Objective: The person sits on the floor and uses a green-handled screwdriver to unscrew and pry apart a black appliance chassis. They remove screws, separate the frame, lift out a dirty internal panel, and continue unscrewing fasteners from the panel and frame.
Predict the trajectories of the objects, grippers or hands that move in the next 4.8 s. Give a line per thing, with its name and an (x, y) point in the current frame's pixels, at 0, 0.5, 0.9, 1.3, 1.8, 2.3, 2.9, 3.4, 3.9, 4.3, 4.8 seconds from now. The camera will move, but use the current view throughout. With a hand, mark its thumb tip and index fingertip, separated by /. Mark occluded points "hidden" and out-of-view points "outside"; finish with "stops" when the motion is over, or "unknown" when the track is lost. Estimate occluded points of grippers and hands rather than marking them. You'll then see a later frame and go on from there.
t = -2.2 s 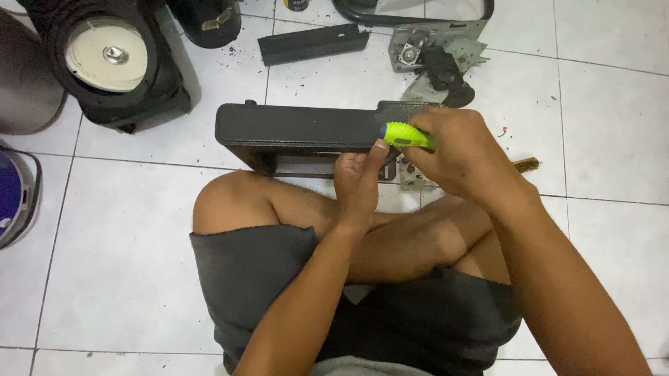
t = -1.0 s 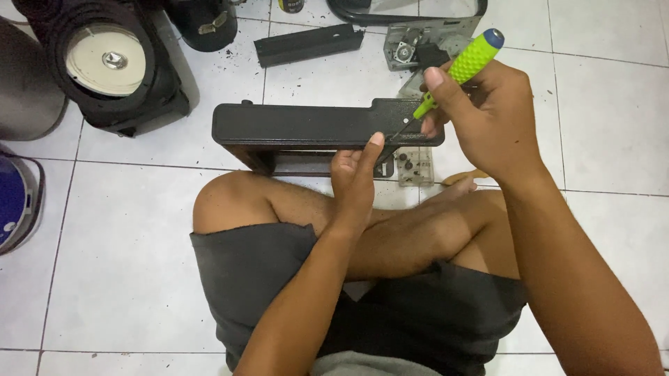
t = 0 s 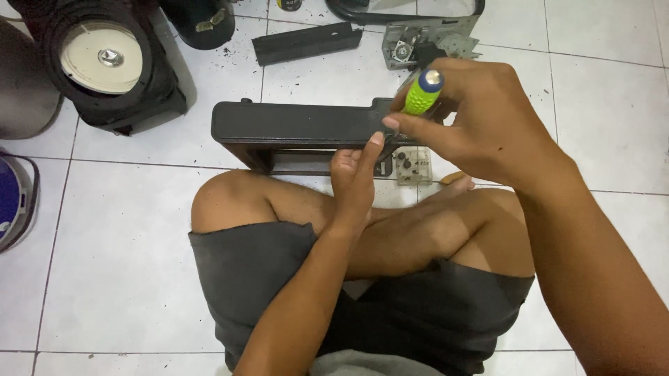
green-handled screwdriver: (418, 100) (426, 89) (436, 93) (431, 98) (417, 112) (416, 113) (418, 110) (422, 113) (423, 120) (412, 124) (418, 117)
left hand: (374, 142)/(373, 156) (372, 143)/(369, 147) (376, 144)/(378, 141) (376, 145)/(378, 151) (375, 144)/(377, 150) (375, 142)/(380, 145) (377, 144)/(382, 149) (376, 144)/(378, 143) (376, 145)/(380, 143) stops
right hand: (395, 125)/(403, 110) (410, 121)/(420, 92) (417, 119)/(439, 75) (434, 115)/(433, 97) (435, 116)/(456, 115) (445, 113)/(452, 108) (440, 115)/(454, 98) (443, 122)/(461, 116) (458, 129)/(449, 122) (421, 108)/(442, 107) (419, 115)/(415, 87)

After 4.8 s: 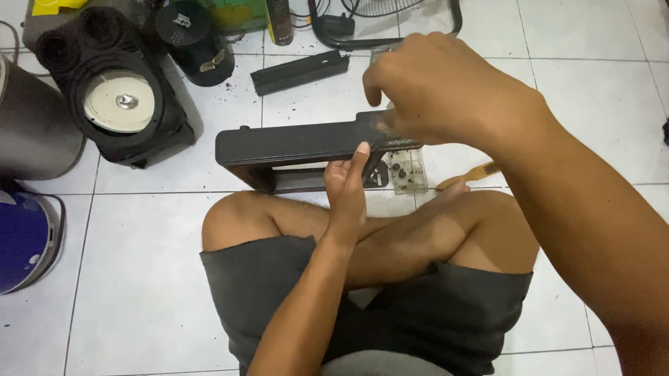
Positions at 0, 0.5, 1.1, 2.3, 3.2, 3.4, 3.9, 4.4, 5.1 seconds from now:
black metal appliance frame: (315, 149) (316, 150) (317, 150) (318, 149) (316, 150) (315, 151) (319, 152) (328, 154) (299, 93)
green-handled screwdriver: (390, 123) (395, 116) (397, 122) (394, 117) (398, 107) (396, 110) (392, 133) (448, 87) (407, 144)
left hand: (363, 151)/(369, 150) (362, 151)/(368, 146) (360, 150)/(363, 168) (363, 151)/(368, 154) (361, 153)/(365, 151) (362, 152)/(367, 152) (363, 157)/(364, 163) (376, 164)/(356, 142) (388, 167)/(377, 150)
right hand: (391, 122)/(386, 97) (407, 125)/(393, 107) (415, 131)/(394, 119) (407, 129)/(398, 107) (401, 123)/(400, 101) (398, 118)/(419, 120) (398, 125)/(437, 143) (451, 109)/(453, 87) (369, 160)/(386, 92)

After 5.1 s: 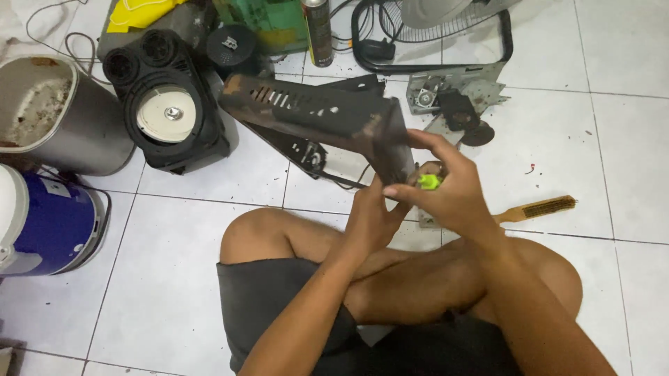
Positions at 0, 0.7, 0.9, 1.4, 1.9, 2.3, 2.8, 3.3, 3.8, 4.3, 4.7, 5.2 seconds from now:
black metal appliance frame: (322, 123) (331, 122) (334, 118) (358, 136) (346, 134) (343, 132) (341, 131) (342, 131) (341, 131) stops
green-handled screwdriver: (428, 182) (404, 197) (405, 192) (412, 191) (487, 170) (471, 166) (451, 133) (500, 134) (441, 146) (455, 123) (480, 118) (449, 144)
left hand: (408, 200)/(399, 181) (381, 207)/(381, 180) (382, 211)/(380, 174) (412, 172)/(394, 110) (400, 152)/(426, 97) (399, 143)/(433, 89) (404, 133)/(428, 77) (404, 130)/(422, 72) (403, 131)/(419, 72) (403, 139)/(425, 67) (402, 138)/(414, 66) (400, 138)/(414, 68)
right hand: (386, 195)/(409, 126) (375, 179)/(402, 155) (381, 176)/(406, 153) (389, 192)/(412, 148) (482, 150)/(464, 164) (466, 147)/(464, 158) (478, 153)/(460, 138) (479, 164)/(460, 163) (449, 181)/(424, 179) (456, 176)/(431, 154) (472, 155)/(444, 151) (448, 171)/(420, 170)

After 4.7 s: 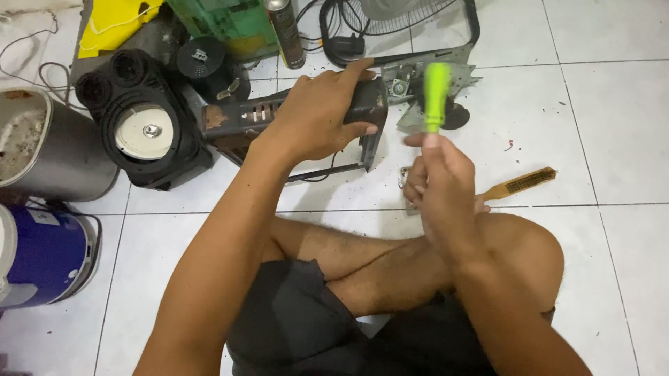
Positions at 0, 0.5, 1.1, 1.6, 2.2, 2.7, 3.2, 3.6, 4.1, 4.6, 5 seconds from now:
black metal appliance frame: (300, 131) (301, 132) (299, 133) (301, 134) (301, 137) (301, 135) (315, 107) (300, 126) (303, 125) (323, 125) (334, 130)
green-handled screwdriver: (434, 104) (414, 133) (388, 167) (434, 106) (413, 126) (424, 136) (476, 118) (445, 129) (423, 194) (403, 202) (401, 200)
left hand: (367, 132)/(368, 61) (365, 132)/(367, 63) (364, 128)/(366, 64) (367, 136)/(367, 66) (374, 139)/(385, 81) (364, 140)/(380, 78) (270, 76)/(227, 13) (215, 104)/(191, 92) (213, 115)/(202, 116) (241, 130)/(227, 126) (227, 124)/(241, 127)
right hand: (431, 141)/(406, 140) (414, 159)/(390, 161) (392, 179)/(377, 187) (429, 141)/(404, 139) (419, 157)/(395, 160) (423, 159)/(404, 162) (478, 140)/(483, 128) (471, 128)/(469, 136) (426, 128)/(413, 148) (384, 153)/(391, 150) (377, 165)/(392, 153)

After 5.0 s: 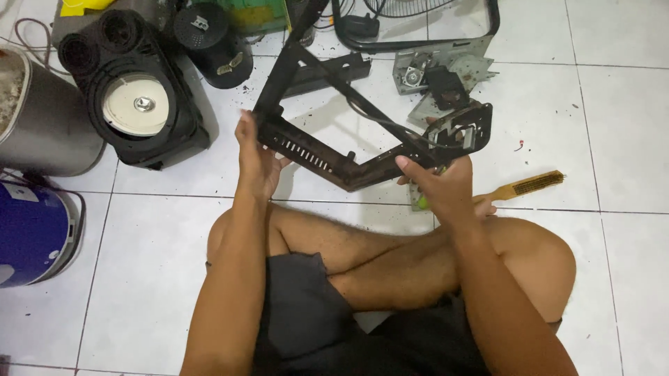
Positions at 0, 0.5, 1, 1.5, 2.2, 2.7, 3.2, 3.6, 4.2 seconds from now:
black metal appliance frame: (355, 120) (344, 140) (338, 151) (336, 150) (342, 153) (344, 154) (338, 156) (334, 153) (326, 152)
left hand: (239, 106)/(250, 108) (268, 130)/(282, 128) (267, 125)/(279, 130) (256, 135)/(263, 132) (347, 128)/(356, 129) (371, 143)/(371, 149) (360, 133)/(360, 136) (308, 143)/(301, 143) (321, 147)/(307, 130)
right hand: (401, 161)/(417, 149) (393, 157)/(404, 138) (384, 172)/(406, 141) (385, 177)/(403, 149) (386, 179)/(405, 146) (382, 179)/(400, 146) (384, 179)/(402, 147) (375, 183)/(399, 151) (373, 210)/(372, 193)

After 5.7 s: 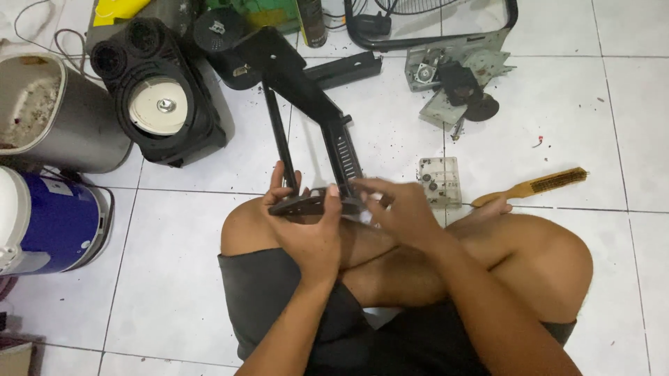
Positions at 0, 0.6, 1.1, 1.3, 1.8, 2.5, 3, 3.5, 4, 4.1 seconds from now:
black metal appliance frame: (311, 141) (325, 145) (331, 143) (334, 142) (338, 140) (341, 139) (340, 137) (337, 137) (341, 142) (343, 141)
green-handled screwdriver: hidden (402, 173) (411, 166) (413, 165) (418, 162) (420, 162) (419, 163) (422, 160) stops
left hand: (336, 185)/(288, 190) (292, 192)/(260, 199) (289, 169)/(285, 167) (289, 168)/(280, 168) (289, 163)/(277, 167) (293, 165)/(285, 168) (291, 160)/(277, 167) (282, 155)/(276, 164) (293, 157)/(285, 169) (294, 159)/(284, 173)
right hand: (367, 196)/(353, 182) (384, 181)/(398, 182) (391, 186)/(409, 180) (393, 183)/(413, 181) (397, 177)/(417, 168) (400, 178)/(418, 166) (400, 178)/(418, 168) (393, 175)/(415, 163) (398, 174)/(418, 165) (400, 174)/(421, 164)

